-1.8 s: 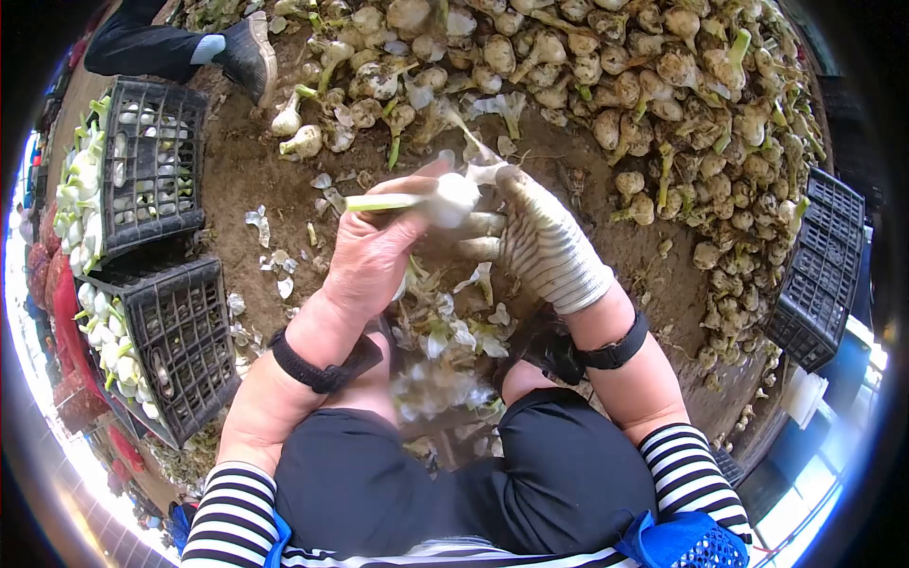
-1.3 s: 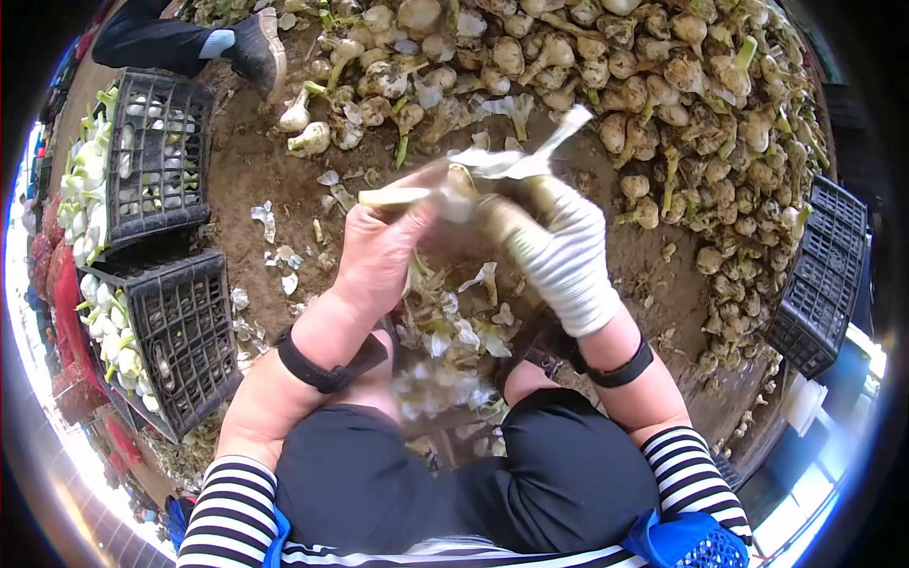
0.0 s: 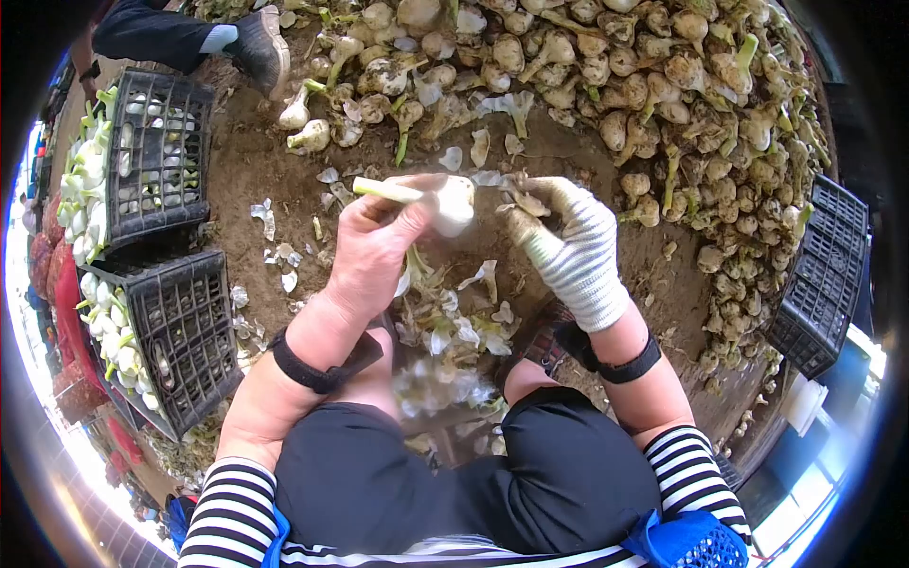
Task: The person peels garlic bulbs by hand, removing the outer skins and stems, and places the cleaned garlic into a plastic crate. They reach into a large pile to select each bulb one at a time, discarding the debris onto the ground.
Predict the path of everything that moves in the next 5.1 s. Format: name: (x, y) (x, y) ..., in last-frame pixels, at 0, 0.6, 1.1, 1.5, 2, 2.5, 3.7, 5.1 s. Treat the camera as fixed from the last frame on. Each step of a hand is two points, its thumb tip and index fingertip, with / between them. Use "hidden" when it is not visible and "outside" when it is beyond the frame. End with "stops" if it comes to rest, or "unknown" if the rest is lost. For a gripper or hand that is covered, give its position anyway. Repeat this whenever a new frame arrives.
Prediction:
garlic bulb with thin green stem: (450, 204) (464, 196) (449, 201) (390, 232) (427, 285) (423, 281) hidden (384, 237)
large garlic bulb with green stem: (635, 185) (635, 185) (635, 185) (555, 196) (447, 216) (436, 217) (456, 208) (427, 187)
left hand: (433, 203)/(441, 181) (455, 218)/(464, 195) (411, 189)/(429, 168) (372, 175)/(393, 190) (474, 255)/(456, 185) (456, 254)/(441, 185) (497, 233)/(447, 179) (378, 173)/(391, 166)
right hand: (501, 219)/(512, 200) (480, 219)/(492, 219) (502, 188)/(493, 204) (600, 181)/(615, 148) (505, 197)/(503, 147) (509, 202)/(518, 133) (491, 185)/(470, 181) (529, 200)/(536, 172)

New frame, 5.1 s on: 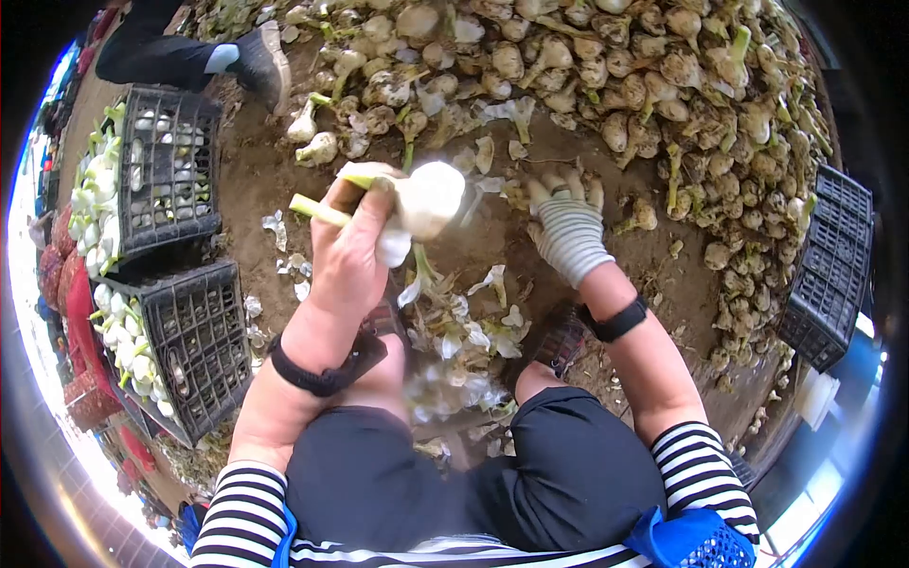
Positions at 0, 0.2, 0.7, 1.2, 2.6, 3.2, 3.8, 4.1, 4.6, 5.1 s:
garlic bulb with thin green stem: (391, 244) (414, 259) (389, 239) (186, 300) hidden hidden hidden hidden hidden hidden
large garlic bulb with green stem: (430, 196) (457, 211) (419, 187) (145, 275) hidden hidden hidden hidden hidden hidden
garlic bulb with short green stem: (643, 214) (643, 214) (643, 214) hidden (448, 217) (435, 194) (436, 201) (427, 211) (431, 204) (434, 197)
left hand: (382, 185)/(394, 177) (429, 217)/(434, 193) (375, 181)/(391, 164) (147, 262)/(162, 243) (466, 261)/(452, 177) (435, 201)/(449, 180) (465, 238)/(421, 172) (429, 231)/(409, 181) (430, 204)/(430, 177) (414, 195)/(422, 166)
right hand: (533, 204)/(539, 176) (519, 184)/(504, 164) (525, 176)/(533, 159) (615, 201)/(621, 165) (496, 230)/(444, 181) (489, 186)/(472, 120) (477, 186)/(464, 179) (450, 194)/(444, 184) (464, 168)/(445, 172) (474, 189)/(459, 179)

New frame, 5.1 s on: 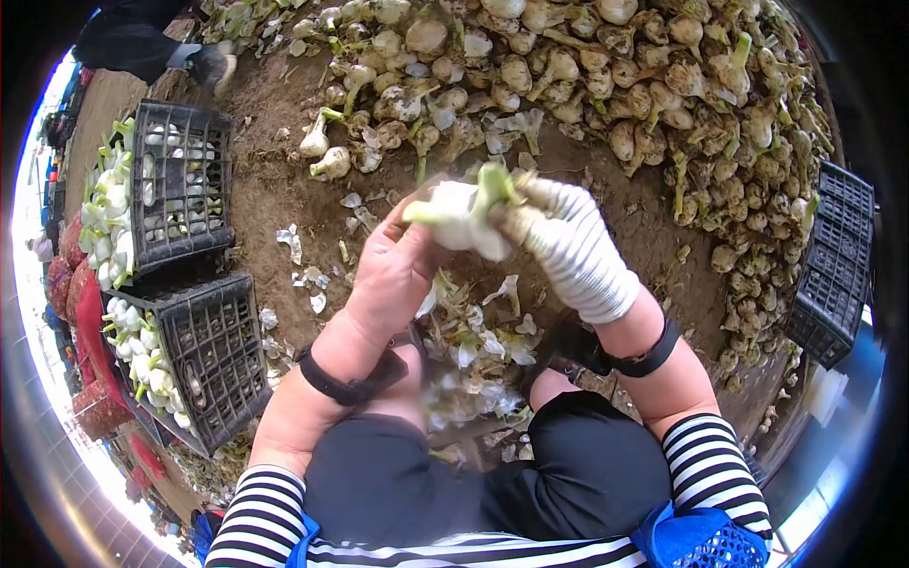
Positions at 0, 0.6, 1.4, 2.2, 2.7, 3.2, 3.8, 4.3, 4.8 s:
garlic bulb with short green stem: (454, 216) (428, 241) (418, 232) (449, 205) (490, 253) (507, 265) (482, 255) (442, 232) (448, 242)
left hand: (435, 215)/(440, 185) (408, 200)/(456, 200) (374, 196)/(413, 147) (404, 188)/(421, 153) (445, 261)/(459, 244) (481, 272)/(488, 228) (491, 279)/(488, 231) (465, 271)/(430, 197) (467, 278)/(446, 213)
right hand: (494, 210)/(478, 199) (520, 181)/(489, 182) (488, 222)/(494, 210) (454, 220)/(452, 180) (490, 258)/(492, 220) (517, 270)/(493, 236) (504, 274)/(489, 203) (552, 167)/(527, 168) (491, 203)/(481, 211)

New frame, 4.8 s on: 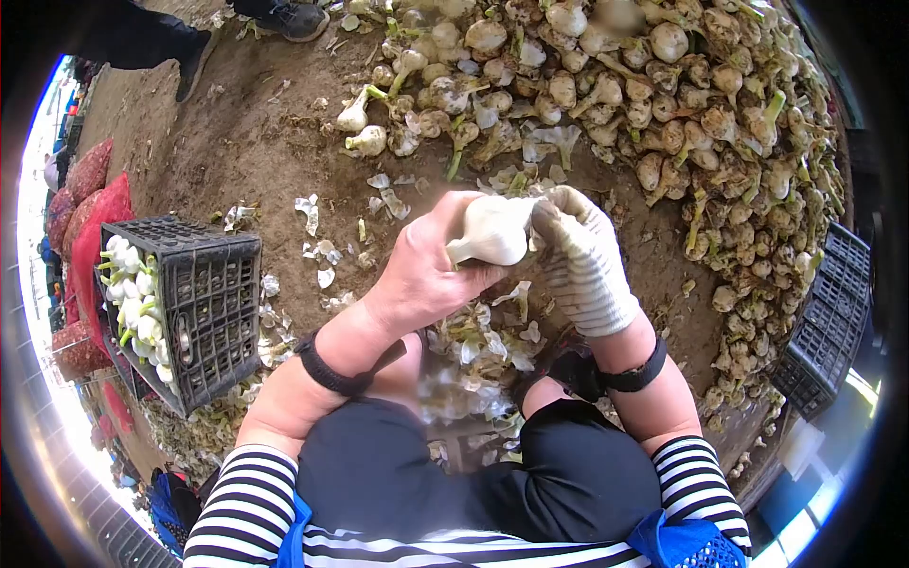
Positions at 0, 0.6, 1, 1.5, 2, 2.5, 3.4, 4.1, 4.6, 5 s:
garlic bulb with short green stem: (494, 230) (466, 253) (280, 275) hidden hidden hidden hidden hidden hidden hidden
pale garlic bulb with stem: (369, 141) (369, 141) (369, 141) (369, 141) (413, 156) (490, 188) (518, 228) (491, 235) (498, 204) (490, 207)
left hand: (504, 269)/(496, 202) (493, 293)/(479, 215) (319, 290)/(267, 240) (322, 390)/(319, 373) (372, 154)/(373, 131) (488, 195)/(477, 162) (527, 261)/(521, 197) (481, 208)/(499, 213) (456, 176)/(506, 185) (499, 229)/(481, 180)
right hand: (545, 199)/(531, 206) (561, 167)/(549, 169) (449, 317)/(442, 307) (425, 366)/(430, 353) (497, 301)/(502, 297) (535, 251)/(541, 220) (549, 208)/(564, 152) (525, 229)/(500, 192) (535, 189)/(518, 179) (533, 202)/(524, 190)

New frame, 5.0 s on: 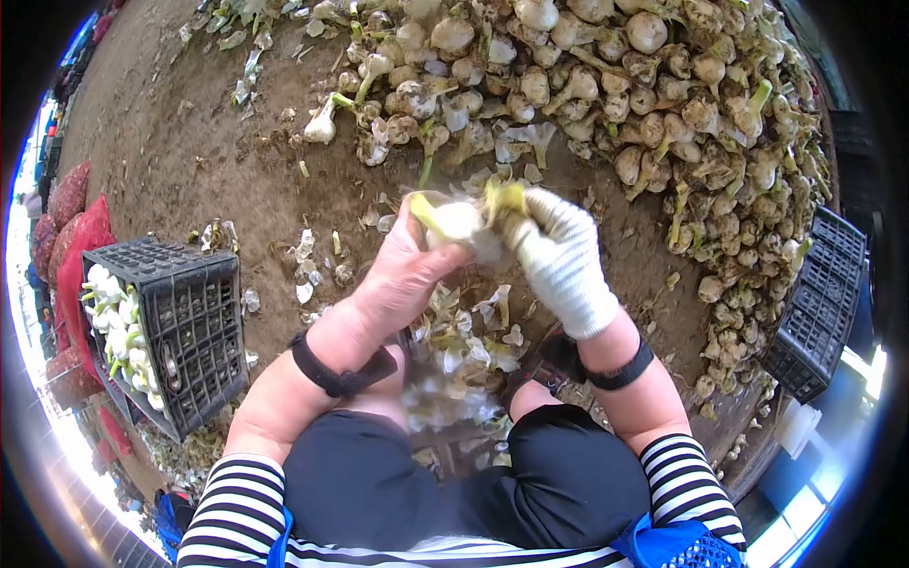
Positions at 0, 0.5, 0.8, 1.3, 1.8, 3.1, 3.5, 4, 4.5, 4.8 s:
pale garlic bulb with stem: (457, 224) (448, 234) (452, 232) (456, 241) (458, 259) (514, 249) (445, 187) (401, 216) (424, 253) (436, 265)
left hand: (467, 249)/(449, 192) (430, 238)/(450, 186) (464, 265)/(444, 194) (448, 241)/(455, 188) (468, 274)/(463, 203) (479, 269)/(486, 247) (395, 193)/(414, 173) (344, 181)/(374, 186) (394, 204)/(408, 221) (437, 225)/(438, 224)
right hand: (503, 215)/(493, 203) (486, 244)/(485, 231) (492, 247)/(491, 228) (496, 234)/(499, 214) (485, 245)/(470, 235) (508, 194)/(518, 187) (518, 217)/(496, 216) (591, 167)/(609, 152) (610, 184)/(608, 172) (612, 203)/(623, 207)

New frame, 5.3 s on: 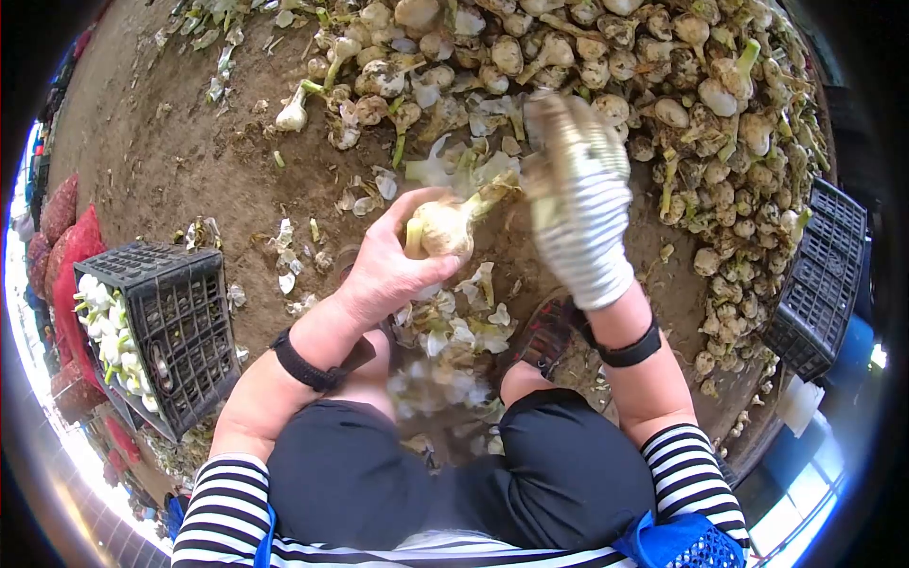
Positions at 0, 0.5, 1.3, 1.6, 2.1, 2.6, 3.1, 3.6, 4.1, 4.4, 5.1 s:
pale garlic bulb with stem: (423, 287) (416, 286) (408, 271) (407, 276) (405, 285) (416, 267) (405, 295) (417, 253) (405, 260) (403, 283) (368, 241)
large garlic bulb with long stem: (443, 231) (446, 242) (437, 224) (444, 228) (435, 235) (458, 212) (451, 238) (416, 187) (427, 196) (438, 212) (378, 180)
left hand: (464, 263)/(448, 193) (457, 258)/(448, 210) (405, 200)/(446, 203) (464, 272)/(440, 178) (405, 207)/(457, 197) (446, 243)/(443, 178) (436, 271)/(477, 194) (373, 172)/(435, 176) (391, 194)/(435, 167) (421, 247)/(429, 167) (338, 178)/(381, 161)
right hand: (529, 154)/(540, 94) (498, 232)/(470, 178) (492, 218)/(465, 174) (467, 222)/(456, 214) (482, 252)/(455, 224) (495, 255)/(467, 243) (489, 342)/(466, 316) (493, 196)/(512, 149) (497, 162)/(480, 170) (502, 144)/(495, 151) (629, 124)/(604, 111)

